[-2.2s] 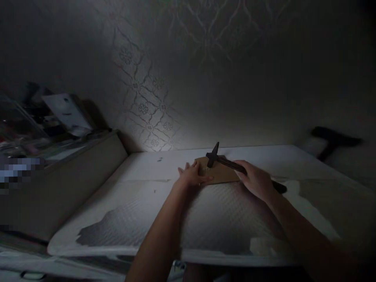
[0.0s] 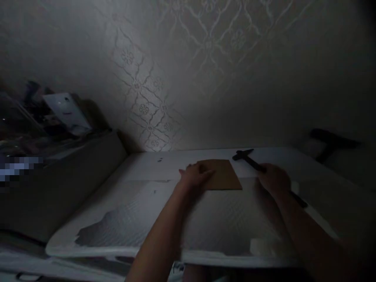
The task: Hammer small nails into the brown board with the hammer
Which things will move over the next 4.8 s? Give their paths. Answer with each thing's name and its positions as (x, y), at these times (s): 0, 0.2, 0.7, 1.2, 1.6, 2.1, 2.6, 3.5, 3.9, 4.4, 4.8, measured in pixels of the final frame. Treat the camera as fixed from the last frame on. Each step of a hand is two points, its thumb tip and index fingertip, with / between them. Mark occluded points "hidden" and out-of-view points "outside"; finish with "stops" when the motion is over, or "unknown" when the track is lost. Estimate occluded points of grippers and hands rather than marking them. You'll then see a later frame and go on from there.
small metal nail: hidden hidden hidden hidden hidden hidden hidden (167, 152) (204, 157) (212, 170) hidden

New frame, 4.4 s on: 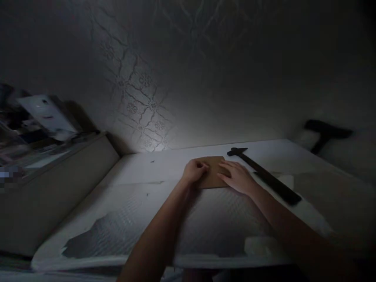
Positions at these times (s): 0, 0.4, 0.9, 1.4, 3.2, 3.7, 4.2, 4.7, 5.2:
dark hammer: (256, 166) (256, 166) (255, 165) (255, 161) (240, 164) stops
left hand: (207, 168)/(207, 171) (206, 169)/(206, 171) (207, 170)/(206, 171) (205, 176)/(206, 167) (205, 182)/(207, 167) (206, 182)/(206, 166) unknown
right hand: (219, 174)/(218, 165) (219, 173)/(218, 166) (246, 163)/(253, 156) (253, 163)/(254, 160) (240, 167)/(235, 162) stops

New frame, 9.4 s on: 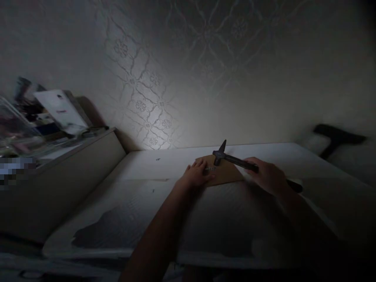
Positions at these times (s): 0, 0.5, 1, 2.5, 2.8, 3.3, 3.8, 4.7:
dark hammer: (250, 166) (249, 166) (249, 166) (249, 165) (249, 166) (249, 167) (249, 167) (261, 166)
right hand: (247, 169)/(243, 164) (246, 170)/(242, 163) (246, 169)/(242, 164) (247, 169)/(243, 163) (247, 168)/(243, 163) (247, 168)/(242, 163) (247, 169)/(242, 164) (259, 169)/(258, 166)

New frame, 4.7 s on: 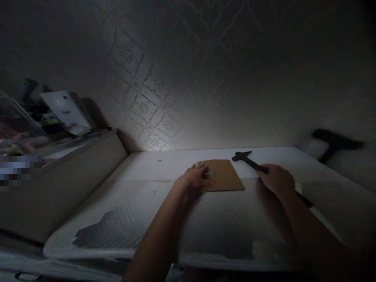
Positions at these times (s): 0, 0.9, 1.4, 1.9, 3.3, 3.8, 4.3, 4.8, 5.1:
small metal nail: hidden (161, 159) (163, 157) (166, 154) (223, 177) hidden hidden hidden hidden
left hand: (213, 185)/(208, 167) (160, 161)/(158, 162) (160, 163)/(159, 162) (166, 155)/(166, 157) (224, 180)/(223, 178) (216, 171)/(217, 170) (215, 173)/(216, 172) (215, 173)/(214, 173) (215, 167)/(214, 174)
right hand: (259, 171)/(258, 168) (232, 173)/(229, 169) (232, 173)/(229, 172) (231, 172)/(229, 172) (233, 172)/(229, 173) (233, 172)/(230, 173) (233, 172)/(230, 172) (236, 170)/(233, 170) (252, 170)/(256, 167)

